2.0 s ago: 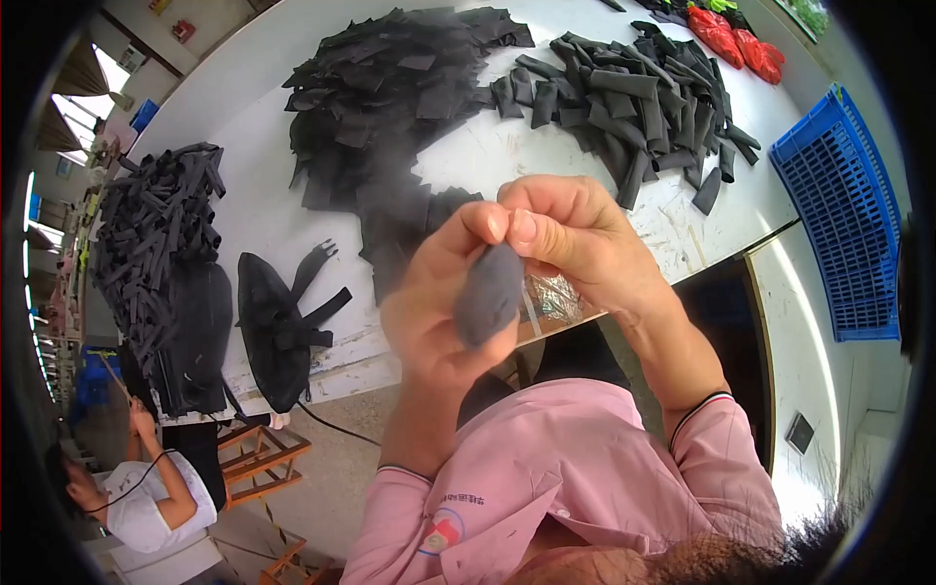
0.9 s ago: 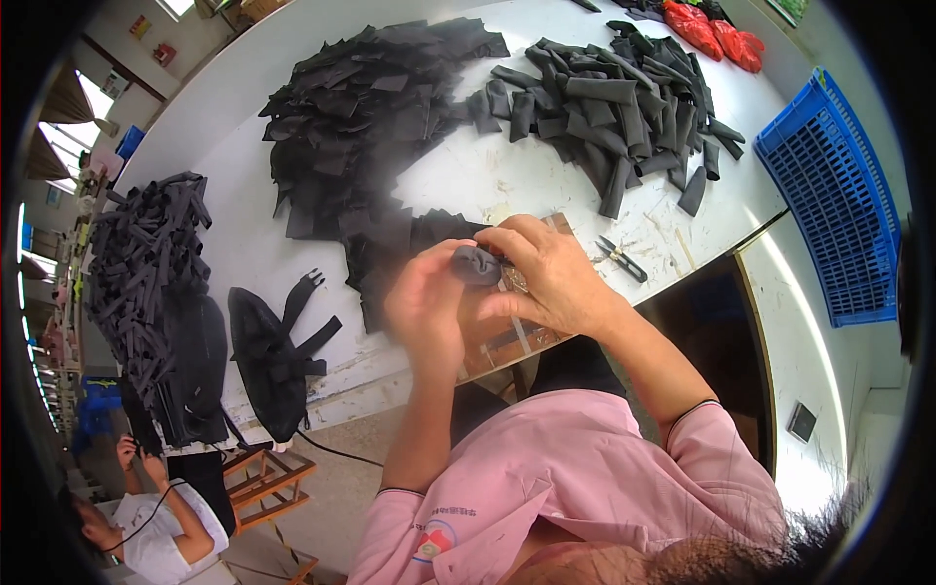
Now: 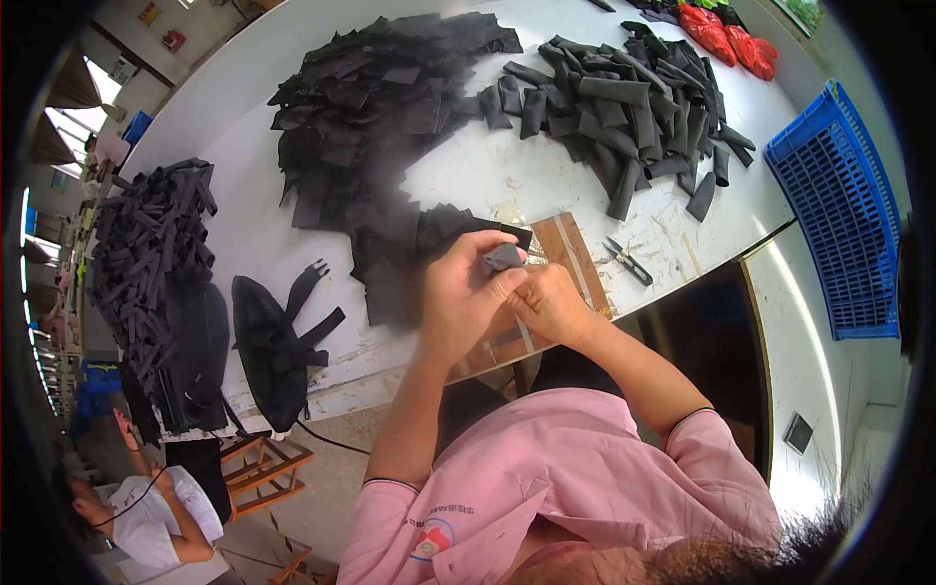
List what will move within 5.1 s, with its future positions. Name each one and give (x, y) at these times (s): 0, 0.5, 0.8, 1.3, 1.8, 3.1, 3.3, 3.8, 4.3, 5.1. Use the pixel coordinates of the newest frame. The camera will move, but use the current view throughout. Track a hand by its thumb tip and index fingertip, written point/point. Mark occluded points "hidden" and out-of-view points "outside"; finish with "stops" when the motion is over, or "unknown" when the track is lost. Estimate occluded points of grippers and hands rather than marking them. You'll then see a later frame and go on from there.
dark grey fabric sleeve: (502, 259) (505, 264) (473, 274) (474, 275) (484, 279) (618, 99) stops
dark grey fabric sleeve: hidden hidden hidden hidden hidden hidden hidden (466, 261) (476, 359) (500, 339)
left hand: (519, 269)/(517, 259) (506, 268)/(505, 253) (431, 266)/(440, 253) (414, 264)/(427, 258) (463, 263)/(455, 258) (448, 235)/(446, 241) (431, 253)/(439, 254) (460, 243)/(450, 242) (455, 380)/(458, 361) (493, 356)/(488, 352)
right hand: (496, 298)/(503, 294) (493, 301)/(507, 293) (490, 298)/(515, 289) (485, 303)/(514, 297) (481, 300)/(512, 295) (515, 345)/(527, 349) (507, 341)/(514, 340) (526, 350)/(531, 351) (488, 370)/(491, 348) (499, 368)/(511, 333)

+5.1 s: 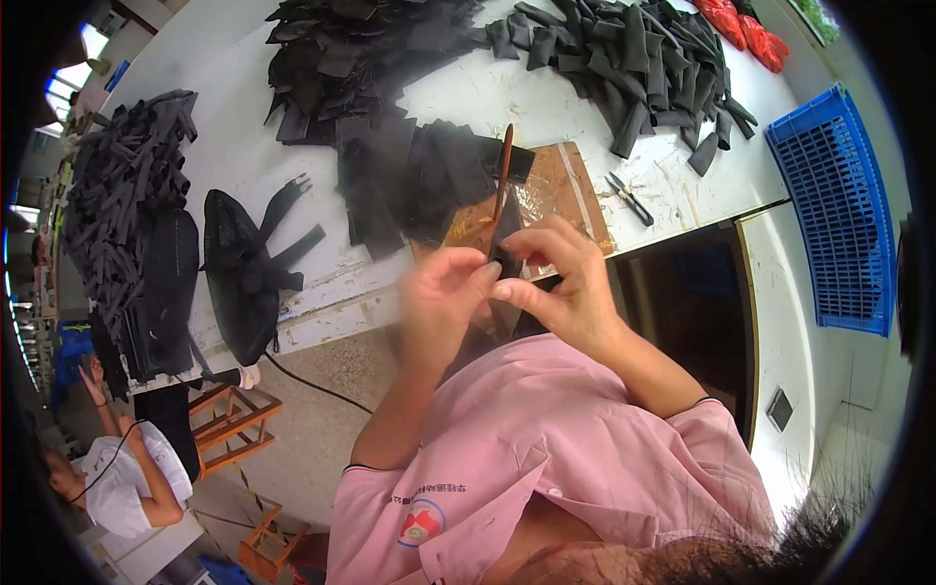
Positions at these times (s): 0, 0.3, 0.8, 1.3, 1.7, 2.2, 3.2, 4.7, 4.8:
dark grey fabric sleeve: (505, 249) (488, 242) (498, 233) (510, 220) (492, 172) (492, 189) (511, 173) hidden (628, 33)
left hand: (494, 269)/(489, 265) (483, 254)/(474, 244) (472, 249)/(469, 228) (502, 212)/(497, 197) (464, 162)/(477, 144) (475, 182)/(474, 165) (540, 177)/(538, 179) (325, 147)/(313, 154) (305, 143)/(296, 150)
right hand: (503, 279)/(518, 241) (508, 255)/(508, 241) (507, 236)/(508, 251) (530, 193)/(529, 206) (508, 144)/(508, 171) (501, 164)/(496, 181) (501, 206)/(507, 208) (557, 157)/(543, 188) (505, 244)/(508, 263)

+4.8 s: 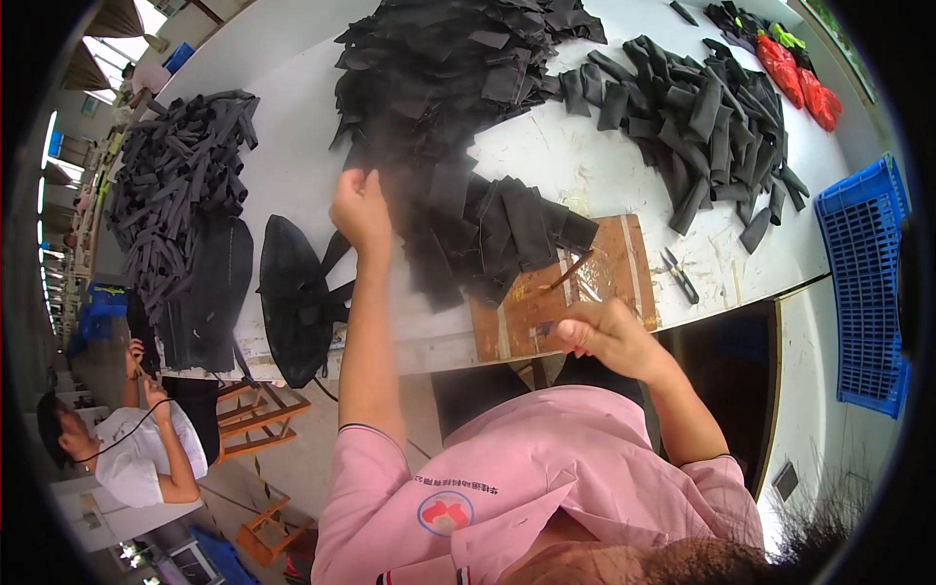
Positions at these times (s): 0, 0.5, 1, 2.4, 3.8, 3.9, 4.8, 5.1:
dark grey fabric sleeve: hidden (500, 286) (547, 307) (551, 294) (548, 243) (557, 254) (557, 267) (581, 257)
left hand: (374, 178)/(363, 183) (485, 316)/(502, 313) (535, 310)/(530, 313) (523, 314)/(523, 304) (520, 234)/(534, 217) (528, 243)/(544, 230) (534, 261)/(548, 241) (556, 253)/(566, 239)
right hand: (563, 321)/(561, 335) (511, 295)/(520, 298) (560, 329)/(564, 322) (560, 312)/(557, 327) (568, 226)/(569, 257) (575, 234)/(575, 265) (565, 247)/(568, 269) (590, 249)/(581, 261)

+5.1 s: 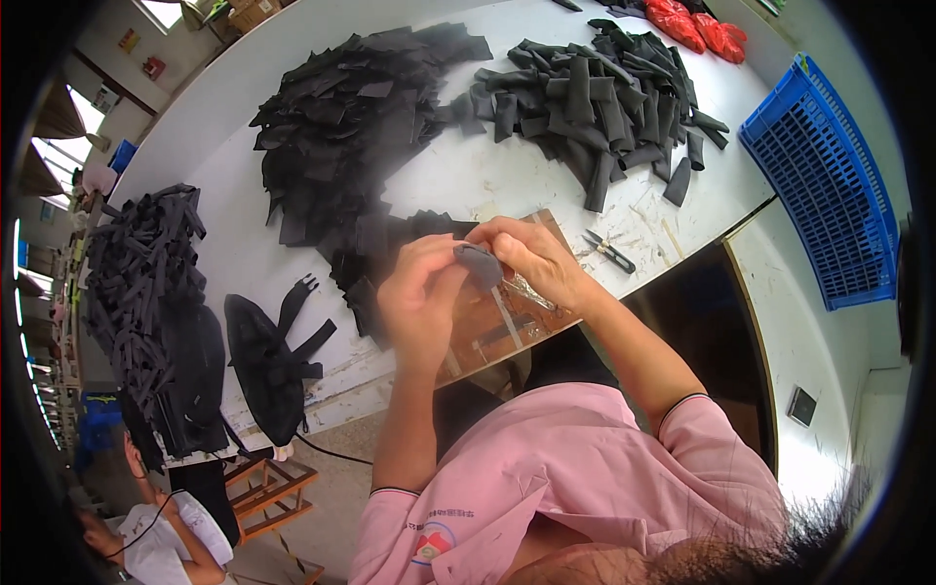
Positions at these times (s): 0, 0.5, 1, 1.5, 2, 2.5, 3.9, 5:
dark grey fabric sleeve: (478, 263) (476, 254) (475, 270) (455, 276) hidden hidden hidden hidden
dark grey fabric sleeve: hidden hidden hidden hidden hidden (329, 294) (465, 318) (460, 268)
left hand: (455, 267)/(460, 251) (479, 256)/(478, 243) (452, 264)/(457, 241) (414, 270)/(431, 256) (344, 262)/(328, 260) (306, 305)/(306, 302) (461, 337)/(452, 321) (435, 261)/(448, 240)
right hand: (480, 254)/(484, 267) (475, 287)/(495, 280) (475, 289)/(498, 281) (471, 295)/(494, 290) (599, 123)/(550, 156) (425, 337)/(436, 334) (476, 324)/(475, 326) (468, 237)/(482, 264)

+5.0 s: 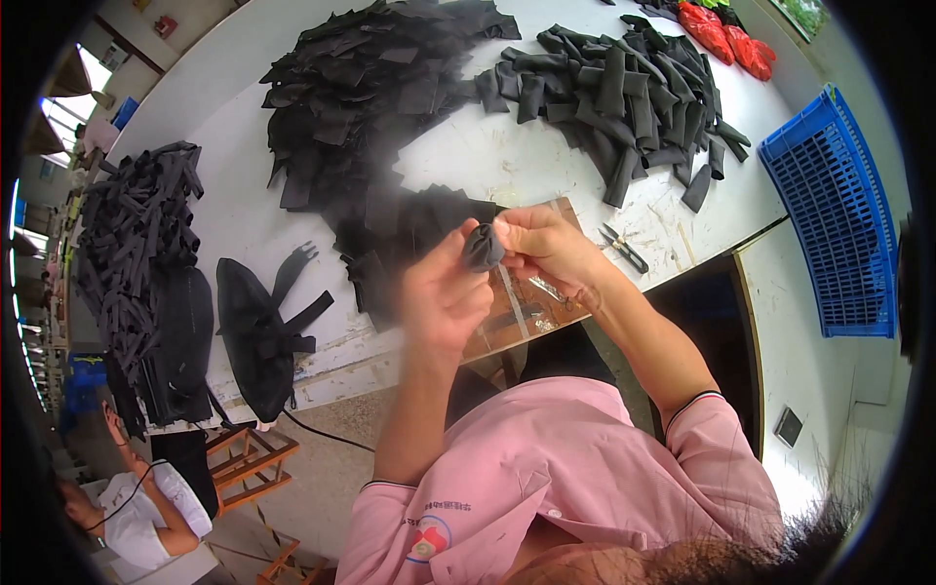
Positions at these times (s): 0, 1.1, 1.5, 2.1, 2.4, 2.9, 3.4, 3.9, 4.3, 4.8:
dark grey fabric sleeve: (483, 247) (485, 249) (491, 245) (493, 241) (464, 248) (499, 254) (497, 254) (478, 265) (495, 258) (539, 219)
left hand: (456, 237)/(472, 216) (493, 259)/(485, 242) (498, 253)/(502, 243) (486, 242)/(488, 235) (471, 241)/(487, 237) (501, 254)/(498, 247) (509, 247)/(512, 226) (450, 255)/(460, 239) (466, 244)/(467, 230) (356, 227)/(342, 226)
right hand: (496, 216)/(506, 246) (495, 267)/(516, 253) (491, 272)/(510, 261) (488, 272)/(506, 260) (489, 272)/(514, 259) (494, 279)/(510, 271) (495, 276)/(510, 270) (488, 283)/(515, 273) (495, 277)/(523, 271) (568, 220)/(537, 248)

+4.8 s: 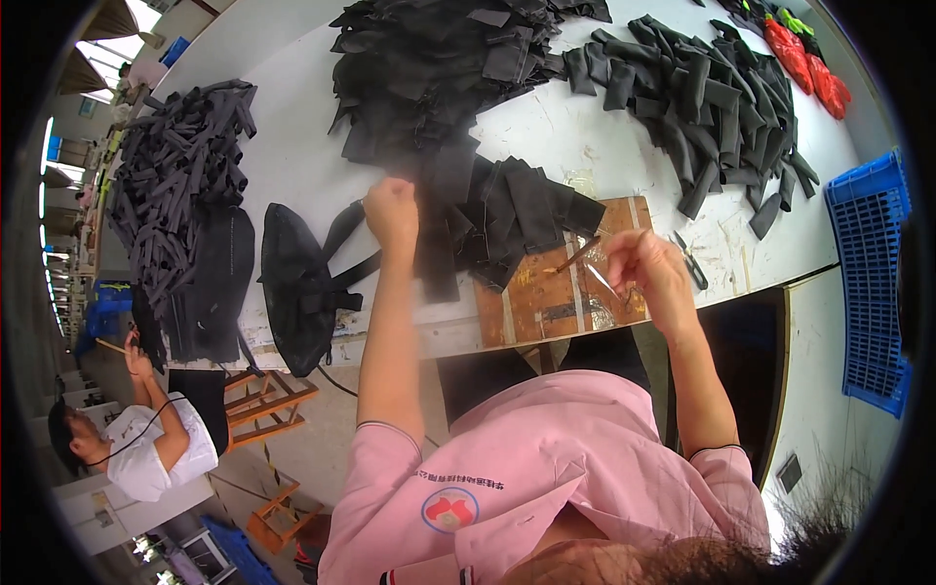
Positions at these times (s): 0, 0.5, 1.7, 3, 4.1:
dark grey fabric sleeve: (612, 215) (662, 183) stops
dark grey fabric sleeve: hidden (438, 173) (513, 325) (555, 327) (555, 252)
left hand: (416, 189)/(401, 185) (391, 192)/(384, 194) (505, 333)/(498, 329) (544, 323)/(546, 306) (540, 240)/(543, 219)
right hand: (650, 229)/(610, 248) (480, 292)/(486, 263) (518, 348)/(530, 313) (564, 320)/(568, 319) (570, 230)/(568, 253)

